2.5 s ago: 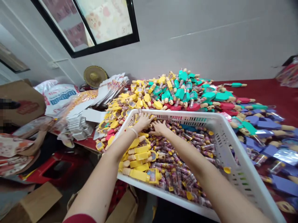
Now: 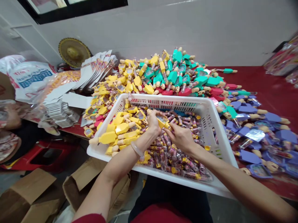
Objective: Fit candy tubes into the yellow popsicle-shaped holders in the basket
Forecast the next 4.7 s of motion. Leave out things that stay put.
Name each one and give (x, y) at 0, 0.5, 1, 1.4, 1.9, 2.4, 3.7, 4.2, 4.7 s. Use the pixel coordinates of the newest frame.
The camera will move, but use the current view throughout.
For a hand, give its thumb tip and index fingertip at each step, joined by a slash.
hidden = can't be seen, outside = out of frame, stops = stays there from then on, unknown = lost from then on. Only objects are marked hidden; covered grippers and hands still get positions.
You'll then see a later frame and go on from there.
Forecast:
yellow popsicle-shaped holder: (159, 118) (162, 120) (161, 119) (158, 120) (153, 106) (147, 92) stops
yellow popsicle-shaped holder: hidden hidden hidden (152, 131) (156, 123) (159, 114) hidden (163, 120) (162, 119)
clear candy tube with yellow cap: (170, 128) (173, 130) (171, 130) (164, 132) hidden hidden hidden hidden hidden
clear candy tube with yellow cap: hidden hidden hidden hidden hidden (168, 121) (171, 127) stops
right hand: (166, 129)/(168, 125) (167, 125)/(171, 136) (169, 123)/(166, 136) (176, 132)/(180, 133) (172, 152)/(173, 151) (174, 118)/(175, 117) (169, 127)/(171, 122) (168, 129)/(170, 126) (167, 125)/(171, 132)

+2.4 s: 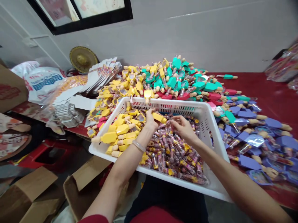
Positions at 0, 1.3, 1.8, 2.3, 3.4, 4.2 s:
yellow popsicle-shaped holder: (157, 116) hidden (161, 122) (160, 122) (165, 127) (164, 125)
clear candy tube with yellow cap: (166, 124) (168, 129) (169, 131) (167, 130) (172, 130) (171, 132)
right hand: (171, 121)/(172, 120) (166, 129)/(168, 124) (166, 131)/(168, 128) (164, 127)/(168, 134) (171, 131)/(171, 131) (167, 133)/(170, 135)

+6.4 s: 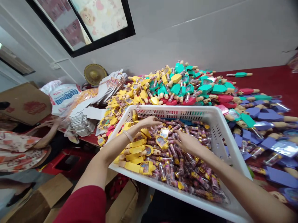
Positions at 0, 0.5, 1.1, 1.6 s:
right hand: (176, 139)/(175, 132) (179, 136)/(179, 134) (171, 141)/(169, 139) (172, 141)/(171, 141)

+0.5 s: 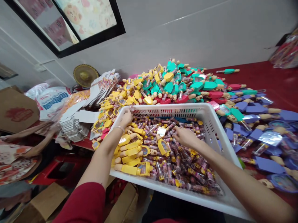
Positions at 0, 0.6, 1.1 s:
right hand: (174, 134)/(174, 132) (167, 139)/(165, 138) (168, 140)/(167, 140)

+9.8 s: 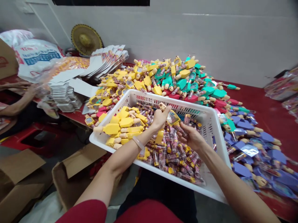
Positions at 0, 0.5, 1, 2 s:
yellow popsicle-shaped holder: (159, 137) (159, 137) (159, 137) (155, 119)
left hand: (169, 106)/(167, 114) (173, 107)/(170, 115) (174, 107)/(170, 114) (144, 94)/(144, 100)
right hand: (179, 123)/(179, 128) (173, 128)/(176, 132) (171, 132)/(179, 136) (169, 132)/(170, 126)

